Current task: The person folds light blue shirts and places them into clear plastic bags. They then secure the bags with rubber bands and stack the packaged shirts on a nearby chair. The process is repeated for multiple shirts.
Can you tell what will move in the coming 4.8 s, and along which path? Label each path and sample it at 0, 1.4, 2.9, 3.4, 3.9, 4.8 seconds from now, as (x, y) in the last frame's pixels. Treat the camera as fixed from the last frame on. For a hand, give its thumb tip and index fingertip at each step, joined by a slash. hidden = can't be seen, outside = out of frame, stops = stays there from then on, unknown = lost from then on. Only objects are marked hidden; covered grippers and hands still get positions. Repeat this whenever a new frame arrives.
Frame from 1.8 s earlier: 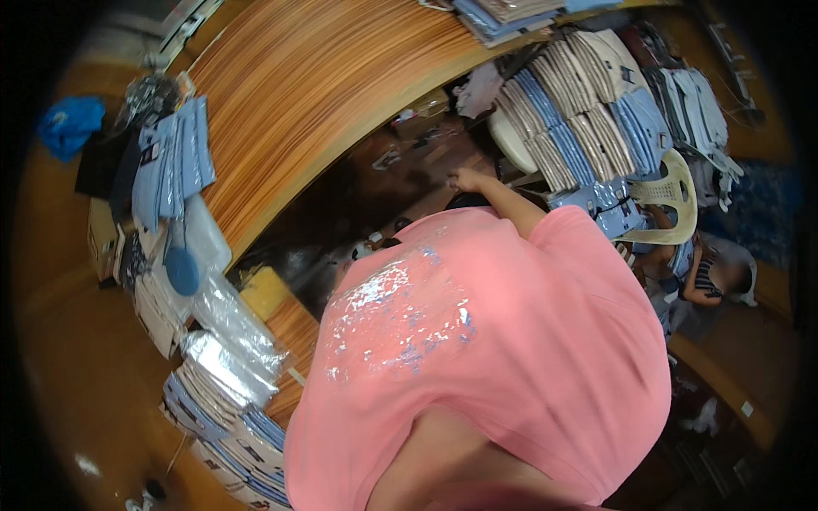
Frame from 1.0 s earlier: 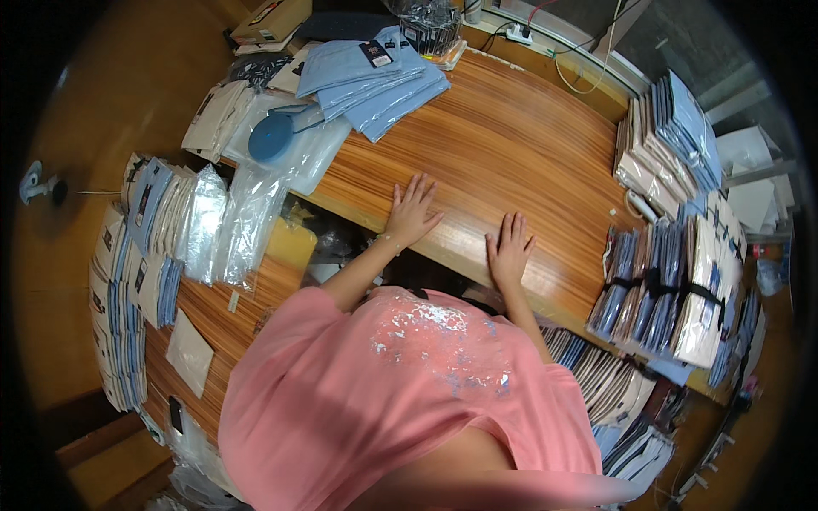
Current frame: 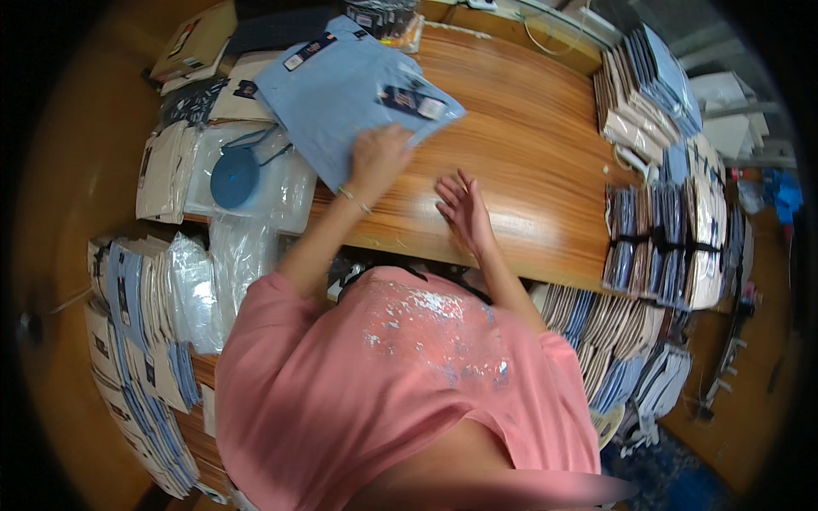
bagged light blue shirt: (362, 109) (491, 213) (489, 216) stops
left hand: (414, 150)/(412, 137) (491, 197)/(496, 172) (475, 183)/(482, 172) (482, 234)/(494, 228) (487, 226)/(494, 217) (473, 162)/(476, 151)
right hand: (468, 181)/(451, 173) (514, 189)/(517, 172) (523, 211)/(517, 214) (521, 219)/(519, 223) (506, 226)/(505, 226) (494, 191)/(486, 181)

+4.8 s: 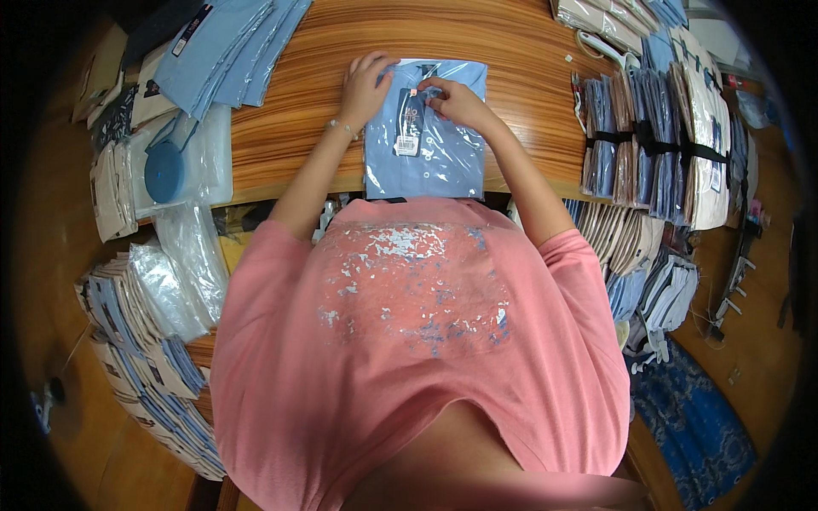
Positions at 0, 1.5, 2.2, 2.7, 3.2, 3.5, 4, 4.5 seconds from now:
bagged light blue shirt: (426, 129) (432, 111) (421, 123) (427, 114) stops
roll of blue ribbon: (165, 170) (165, 170) (166, 171) (185, 167) (188, 165) (196, 159) stops
left hand: (394, 74)/(396, 62) (433, 121)/(428, 89) (215, 136)/(210, 137) (194, 189)/(196, 192) (353, 104)/(356, 74) (347, 68)/(346, 76) (333, 102)/(319, 106) (312, 116)/(304, 122)
right hand: (429, 101)/(418, 92) (429, 110)/(432, 82) (356, 105)/(344, 90) (255, 130)/(248, 126) (375, 90)/(371, 87) (511, 66)/(504, 66) (538, 130)/(540, 128) (557, 103)/(564, 95)

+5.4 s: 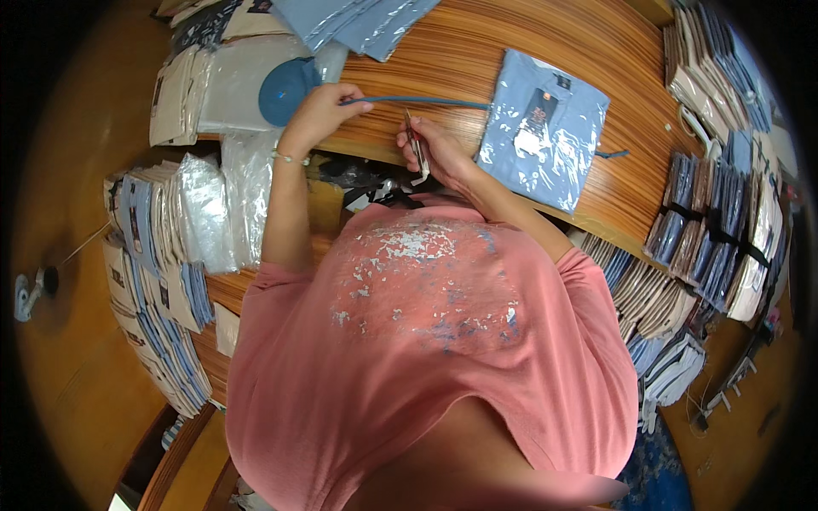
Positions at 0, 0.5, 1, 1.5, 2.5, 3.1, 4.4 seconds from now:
bagged light blue shirt: (320, 15) (320, 15) (320, 15) (320, 15) (464, 86) (544, 135) (546, 136)
bagged light blue shirt: (366, 19) (366, 19) (366, 19) (366, 19) (366, 19) (366, 19) (361, 36)
red and white thread snips: (417, 147) (381, 132) (392, 130) (653, 140) (675, 165) stops
left hand: (369, 107)/(358, 107) (364, 126)/(354, 126) (339, 131)/(329, 130) (457, 86)/(445, 54) (390, 34)/(375, 21) (506, 96)/(500, 83) (348, 62)/(331, 60)
right hand: (417, 118)/(406, 129) (391, 106)/(381, 117) (383, 107)/(379, 119) (638, 130)/(647, 125) (489, 48)/(479, 46) (587, 141)/(588, 139) (606, 124)/(597, 114)

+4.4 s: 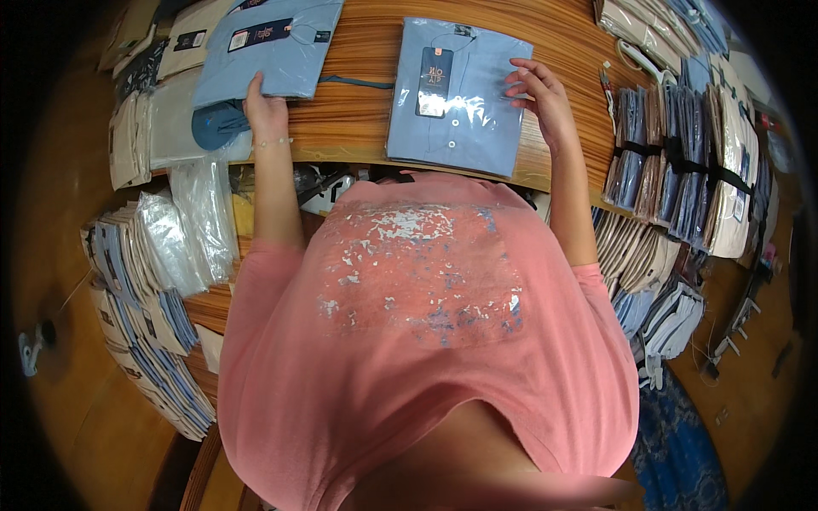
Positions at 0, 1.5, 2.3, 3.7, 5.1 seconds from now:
bagged light blue shirt: (268, 47) (465, 97) (465, 97) hidden hidden
bagged light blue shirt: hidden (280, 14) (288, 47) (461, 98) hidden
bagged light blue shirt: (307, 29) (307, 29) (307, 29) (285, 9) (464, 87)
left hand: (262, 74)/(250, 76) (303, 6)/(327, 5) (290, 50)/(276, 36) outside (412, 49)/(399, 32)
right hand: (522, 70)/(513, 63) (549, 133)/(551, 125) (547, 85)/(539, 71) (569, 180)/(576, 168) (529, 75)/(555, 64)

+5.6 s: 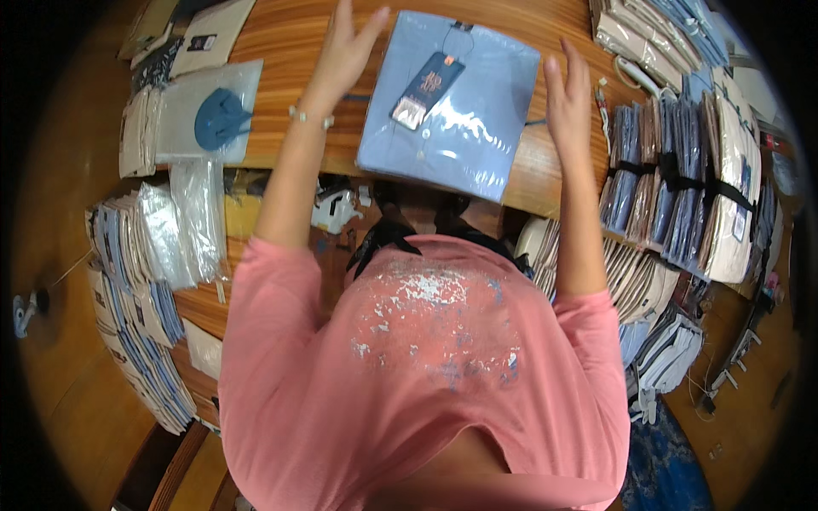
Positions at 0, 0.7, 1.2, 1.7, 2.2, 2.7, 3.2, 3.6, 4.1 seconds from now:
left hand: (390, 17)/outside (465, 35)/(456, 17) (465, 38)/(456, 20) (463, 41)/(453, 24) (455, 27)/(448, 12) (453, 44)/(448, 26) (434, 45)/(425, 25) (431, 39)/(423, 21) (437, 44)/(431, 28)
right hand: (542, 64)/(556, 47) (479, 35)/(493, 23) (476, 37)/(492, 26) (472, 40)/(487, 29) (480, 26)/(490, 15) (458, 52)/(470, 36) (431, 46)/(445, 31) (429, 47)/(441, 33) (440, 49)/(450, 33)

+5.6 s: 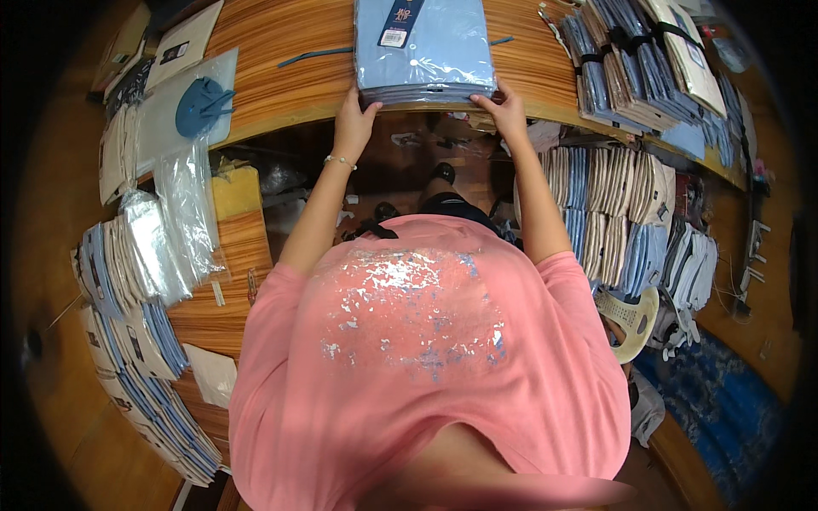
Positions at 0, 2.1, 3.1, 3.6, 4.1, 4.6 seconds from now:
cut strip of blue ribbon: (326, 52) (443, 23) (417, 34) (402, 34) (409, 38) (409, 30)
left hand: (379, 102)/(361, 78) (418, 15)/(417, 24) (434, 42)/(432, 23) (436, 28)/(426, 12) (433, 31)/(427, 12) (432, 20)/(420, 25)
right hand: (472, 97)/(486, 74) (453, 22)/(462, 27) (432, 11)/(433, 17) (421, 17)/(424, 8) (424, 10)/(423, 13) (429, 27)/(436, 26)

